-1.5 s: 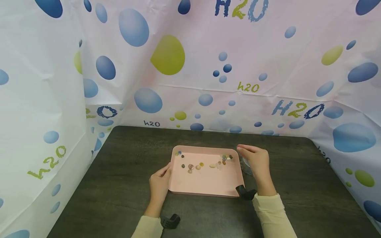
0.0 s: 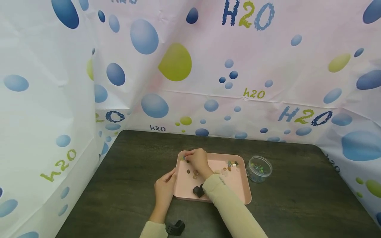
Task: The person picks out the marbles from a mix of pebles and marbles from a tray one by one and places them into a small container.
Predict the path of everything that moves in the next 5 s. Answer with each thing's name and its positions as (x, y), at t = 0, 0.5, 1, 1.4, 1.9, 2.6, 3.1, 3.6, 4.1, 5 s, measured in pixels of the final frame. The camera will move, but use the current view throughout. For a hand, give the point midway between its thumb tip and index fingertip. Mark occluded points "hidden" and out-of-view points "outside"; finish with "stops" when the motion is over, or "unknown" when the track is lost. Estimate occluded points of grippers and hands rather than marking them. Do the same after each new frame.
blue glass marble: (185, 159) (183, 159) (183, 159) (193, 151) (226, 149) (260, 160) (262, 163) hidden hidden hidden
right hand: (184, 156) (180, 157) (181, 157) (192, 150) (226, 146) (261, 157) (263, 160) (259, 160) (239, 167) (230, 197)

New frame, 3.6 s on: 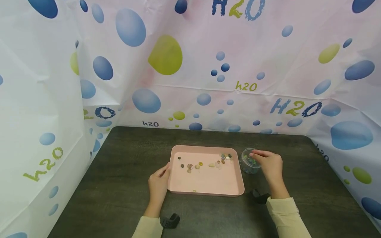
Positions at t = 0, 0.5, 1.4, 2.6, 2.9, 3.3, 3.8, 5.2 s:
left hand: (169, 166) (169, 166) (168, 166) (169, 165) (169, 165) (168, 165) (169, 165) (190, 150)
right hand: (251, 152) (232, 160) (223, 190) (229, 172) (231, 171) (228, 165) (232, 161) (241, 171)

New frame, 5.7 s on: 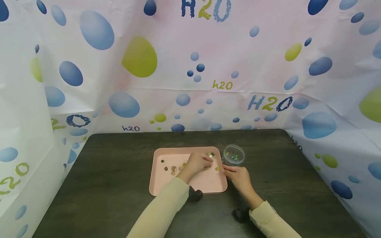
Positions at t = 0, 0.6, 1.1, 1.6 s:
yellow glass marble: (217, 169) (217, 168) (221, 154) (229, 152)
left hand: (213, 163) (218, 168) (222, 154) (232, 151)

